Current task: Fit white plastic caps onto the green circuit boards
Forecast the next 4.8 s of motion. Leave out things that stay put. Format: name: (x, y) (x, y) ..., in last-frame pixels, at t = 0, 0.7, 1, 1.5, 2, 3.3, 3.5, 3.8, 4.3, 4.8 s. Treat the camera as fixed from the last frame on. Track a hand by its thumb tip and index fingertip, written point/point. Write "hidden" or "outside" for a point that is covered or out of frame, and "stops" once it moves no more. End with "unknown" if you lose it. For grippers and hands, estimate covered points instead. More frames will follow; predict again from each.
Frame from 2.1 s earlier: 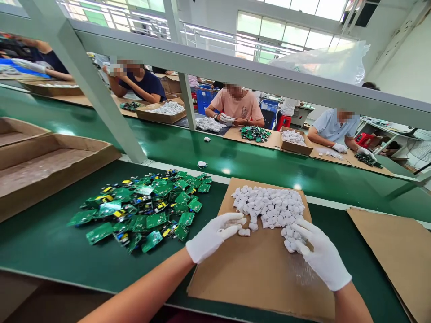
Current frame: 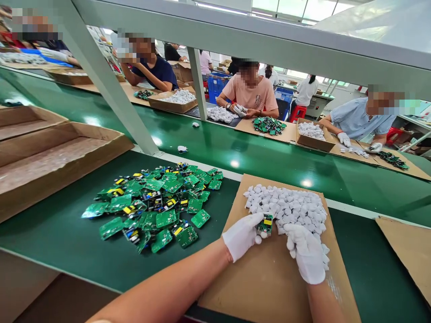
green circuit board: (266, 224) (270, 227) (269, 224) (269, 225) (270, 224) (270, 227) (270, 228) (271, 227) (273, 229) (274, 234)
left hand: (265, 214)/(272, 218) (266, 221)/(271, 218) (267, 227)/(267, 221) (270, 225)/(271, 217) (276, 234)/(275, 216) (281, 233)/(279, 235) (282, 237)/(280, 238) (280, 232)/(279, 237) (277, 232)/(285, 234) (280, 247)/(285, 233)
right hand: (293, 229)/(283, 228) (286, 237)/(285, 234) (286, 234)/(286, 225) (288, 234)/(287, 223) (279, 238)/(279, 231) (275, 236)/(268, 232) (271, 239)/(269, 233) (272, 242)/(280, 214) (276, 236)/(270, 220) (274, 234)/(270, 224)

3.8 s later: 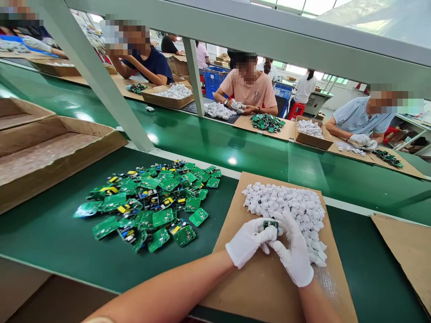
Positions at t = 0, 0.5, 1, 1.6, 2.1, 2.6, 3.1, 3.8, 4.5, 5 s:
green circuit board: (271, 225) (271, 228) (272, 233) (270, 226) (268, 225) (270, 226) (273, 227) (270, 226) (271, 225) (254, 203)
left hand: (280, 231)/(278, 235) (277, 231)/(284, 232) (280, 245)/(284, 231) (278, 229)/(279, 235) (279, 230)/(277, 235) (277, 229)/(282, 233) (281, 234)/(285, 233) (278, 229)/(280, 235) (278, 232)/(280, 229) (259, 180)/(252, 166)
right hand: (271, 240)/(280, 213) (276, 234)/(270, 218) (273, 232)/(269, 223) (271, 233)/(267, 220) (273, 235)/(267, 221) (276, 228)/(271, 215) (280, 227)/(272, 217) (277, 227)/(269, 217) (274, 227)/(270, 214) (268, 234)/(265, 221)

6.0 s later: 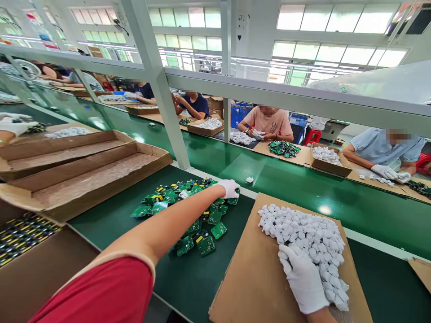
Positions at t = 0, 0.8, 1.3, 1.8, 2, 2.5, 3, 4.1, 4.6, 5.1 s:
green circuit board: (237, 191) (279, 227) (275, 235) (281, 244) (281, 245) (280, 242) (280, 243) (282, 244) stops
left hand: (239, 190)/(239, 187) (276, 222)/(280, 215) (273, 226)/(282, 228) (283, 245)/(287, 235) (284, 245)/(288, 238) (283, 244)/(287, 236) (283, 243)/(287, 239) (287, 250)/(290, 238) (287, 254)/(288, 235) (283, 257)/(289, 238)
right hand: (284, 255)/(280, 245) (288, 256)/(286, 249) (286, 267)/(287, 245) (321, 246)/(309, 260) (323, 248)/(311, 270) (304, 251)/(299, 260) (297, 256)/(293, 249) (298, 256)/(299, 252) (297, 255)/(295, 249) unknown

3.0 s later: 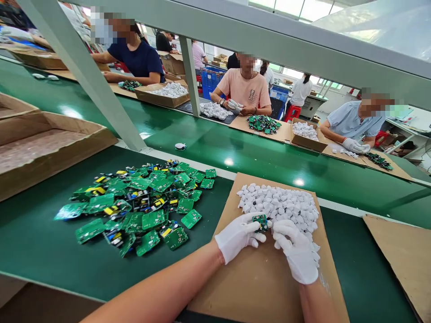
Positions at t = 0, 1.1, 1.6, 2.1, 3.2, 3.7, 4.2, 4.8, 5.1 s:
green circuit board: (261, 223) (263, 224) (262, 224) (263, 226) (260, 225) (267, 229) (259, 231) (266, 229) (267, 230)
left hand: (263, 224)/(267, 218) (268, 231)/(270, 216) (267, 234)/(269, 214) (264, 237)/(269, 217) (271, 231)/(274, 232) (271, 232)/(276, 231) (272, 236)/(273, 235) (271, 231)/(270, 237) (269, 231)/(269, 237)

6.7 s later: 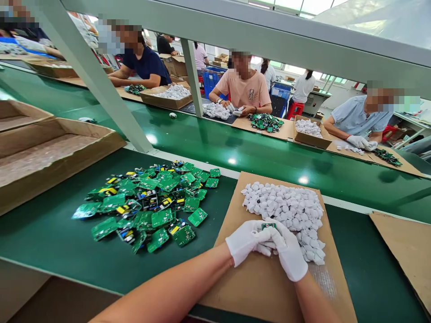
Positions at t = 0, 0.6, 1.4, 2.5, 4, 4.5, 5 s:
green circuit board: (269, 226) (265, 229) (270, 226) hidden (211, 159) stops
green circuit board: (215, 173) (215, 173) (215, 173) hidden (272, 233) stops
right hand: (271, 227)/(264, 217) (274, 227)/(266, 217) (272, 230)/(266, 217) (274, 226)/(265, 221) (294, 232)/(291, 221) (299, 229)/(297, 229) unknown

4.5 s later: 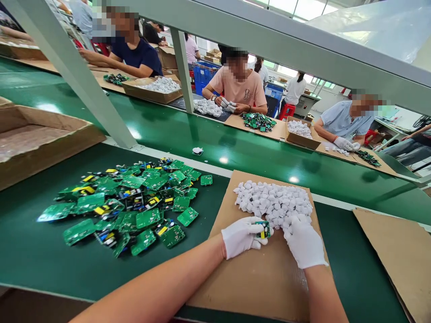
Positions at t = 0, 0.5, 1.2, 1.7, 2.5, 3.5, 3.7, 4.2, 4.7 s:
green circuit board: (263, 230) (264, 228) (259, 224) (255, 214) (259, 216) (260, 220) (260, 219) (259, 222) (260, 218)
left hand: (266, 228)/(266, 228) (265, 223)/(270, 218) (264, 220)/(263, 219) (262, 219)/(261, 215) (264, 226)/(265, 210) (267, 227)/(268, 216) (267, 229)/(268, 215) (263, 233)/(267, 216) (267, 223)/(269, 223)

